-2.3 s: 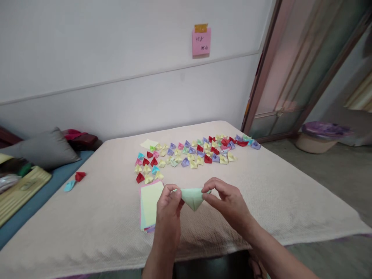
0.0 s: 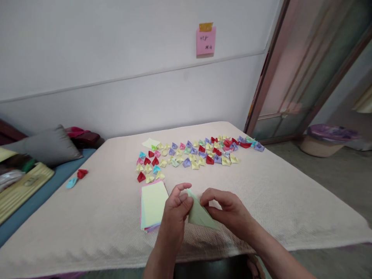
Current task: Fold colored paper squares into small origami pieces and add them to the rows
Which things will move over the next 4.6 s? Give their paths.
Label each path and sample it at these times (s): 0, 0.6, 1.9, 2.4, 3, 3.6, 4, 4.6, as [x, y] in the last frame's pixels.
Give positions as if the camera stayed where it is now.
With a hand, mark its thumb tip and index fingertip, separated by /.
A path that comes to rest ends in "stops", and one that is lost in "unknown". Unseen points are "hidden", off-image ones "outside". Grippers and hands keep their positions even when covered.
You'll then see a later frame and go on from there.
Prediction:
light green origami paper: [199, 214] [202, 214] [198, 200] [197, 202] [196, 201] [197, 200] [195, 197] [193, 196]
left hand: [194, 196]/[191, 186] [192, 212]/[204, 204] [196, 202]/[191, 200] [195, 201]/[192, 199] [194, 199]/[192, 196] [192, 198]/[192, 194] [187, 198]/[187, 200] [192, 199]/[183, 198]
right hand: [203, 207]/[202, 210] [206, 205]/[201, 215] [205, 195]/[209, 200] [201, 198]/[207, 200] [199, 198]/[202, 198] [201, 197]/[203, 199] [204, 203]/[200, 205] [205, 202]/[201, 196]

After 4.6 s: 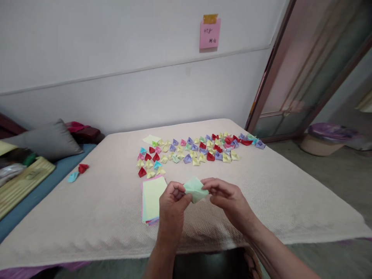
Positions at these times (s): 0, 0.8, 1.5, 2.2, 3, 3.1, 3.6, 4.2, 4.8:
light green origami paper: [195, 190] [198, 189] [197, 191] [203, 186] [202, 187] [200, 189] [198, 194] [201, 197] [202, 194]
left hand: [194, 194]/[185, 192] [196, 192]/[185, 184] [190, 188]/[195, 196] [202, 193]/[204, 202] [187, 185]/[193, 187] [190, 186]/[192, 186] [189, 187]/[196, 194] [195, 195]/[197, 191] [197, 190]/[198, 190]
right hand: [207, 196]/[203, 191] [200, 192]/[204, 200] [199, 194]/[203, 202] [203, 188]/[207, 197] [207, 188]/[208, 192] [206, 189]/[207, 194] [203, 192]/[205, 193] [206, 193]/[205, 193] [211, 191]/[206, 197]

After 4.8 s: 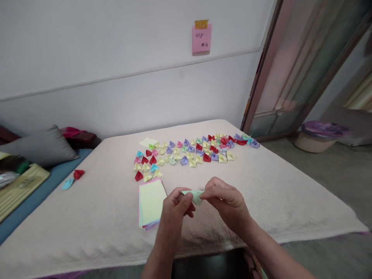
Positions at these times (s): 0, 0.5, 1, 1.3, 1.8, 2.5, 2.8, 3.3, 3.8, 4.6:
light green origami paper: [196, 196] [192, 195] [195, 198] [194, 199] outside hidden hidden hidden hidden hidden
left hand: [191, 192]/[192, 192] [190, 196]/[192, 198] [196, 198]/[195, 199] [194, 198]/[193, 200] [204, 267]/[195, 267] unknown
right hand: [204, 194]/[200, 200] [204, 197]/[198, 205] [198, 195]/[199, 202] [196, 199]/[196, 203] [221, 275]/outside unknown

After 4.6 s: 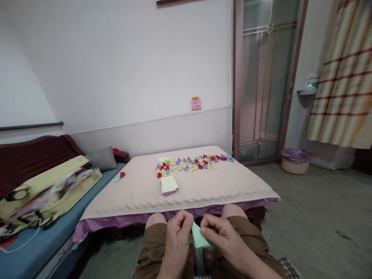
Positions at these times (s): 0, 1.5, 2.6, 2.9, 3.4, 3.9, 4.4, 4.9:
light green origami paper: [199, 236] [196, 220] [195, 222] [197, 223] [200, 229] [199, 226] stops
left hand: [192, 214]/[191, 227] [197, 226]/[196, 236] [194, 227]/[195, 232] [195, 228]/[197, 235] [193, 221]/[197, 223] [193, 221]/[192, 217] [200, 231]/[198, 223] [196, 226]/[199, 223]
right hand: [201, 227]/[207, 236] [205, 224]/[204, 226] [206, 232]/[200, 229] [203, 228]/[202, 229] [204, 232]/[204, 233] [205, 223]/[207, 226] [203, 222]/[206, 223] [204, 220]/[205, 221]

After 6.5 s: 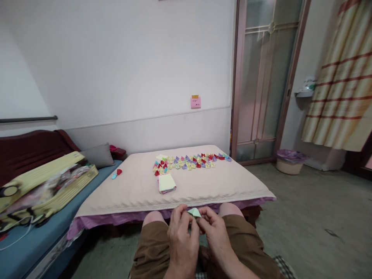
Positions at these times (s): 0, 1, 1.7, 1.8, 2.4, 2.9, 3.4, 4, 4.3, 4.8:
light green origami paper: [195, 213] [196, 226] [197, 233] [197, 234] [197, 235] [198, 235] [198, 236] [198, 233] stops
left hand: [193, 220]/[198, 222] [191, 225]/[186, 213] [194, 226]/[190, 217] [193, 227]/[190, 217] [192, 226]/[193, 214] [193, 225]/[194, 212] [193, 227]/[193, 211] [193, 227]/[193, 211] [193, 226]/[192, 213] [196, 229]/[193, 215]
right hand: [194, 217]/[196, 217] [203, 226]/[199, 222] [201, 231]/[199, 227] [200, 231]/[199, 227] [198, 229]/[196, 229] [200, 224]/[194, 222] [201, 229]/[195, 218] [200, 234]/[195, 223] [201, 231]/[198, 219] [205, 231]/[200, 219]

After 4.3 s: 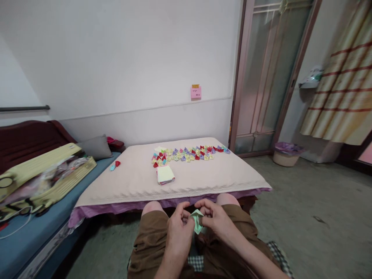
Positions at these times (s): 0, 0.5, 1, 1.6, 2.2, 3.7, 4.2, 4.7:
light green origami paper: [197, 221] [197, 221] [197, 220] [192, 216] [188, 213] [215, 163] [214, 152] [212, 153]
left hand: [191, 216]/[190, 204] [193, 219]/[191, 206] [193, 221]/[193, 207] [190, 218]/[188, 206] [183, 211]/[187, 209] unknown
right hand: [199, 221]/[196, 210] [202, 220]/[198, 210] [202, 222]/[195, 212] [201, 217]/[197, 208] [202, 209]/[200, 207] [219, 165]/[220, 163] [218, 153]/[219, 151] [217, 184]/[216, 180]

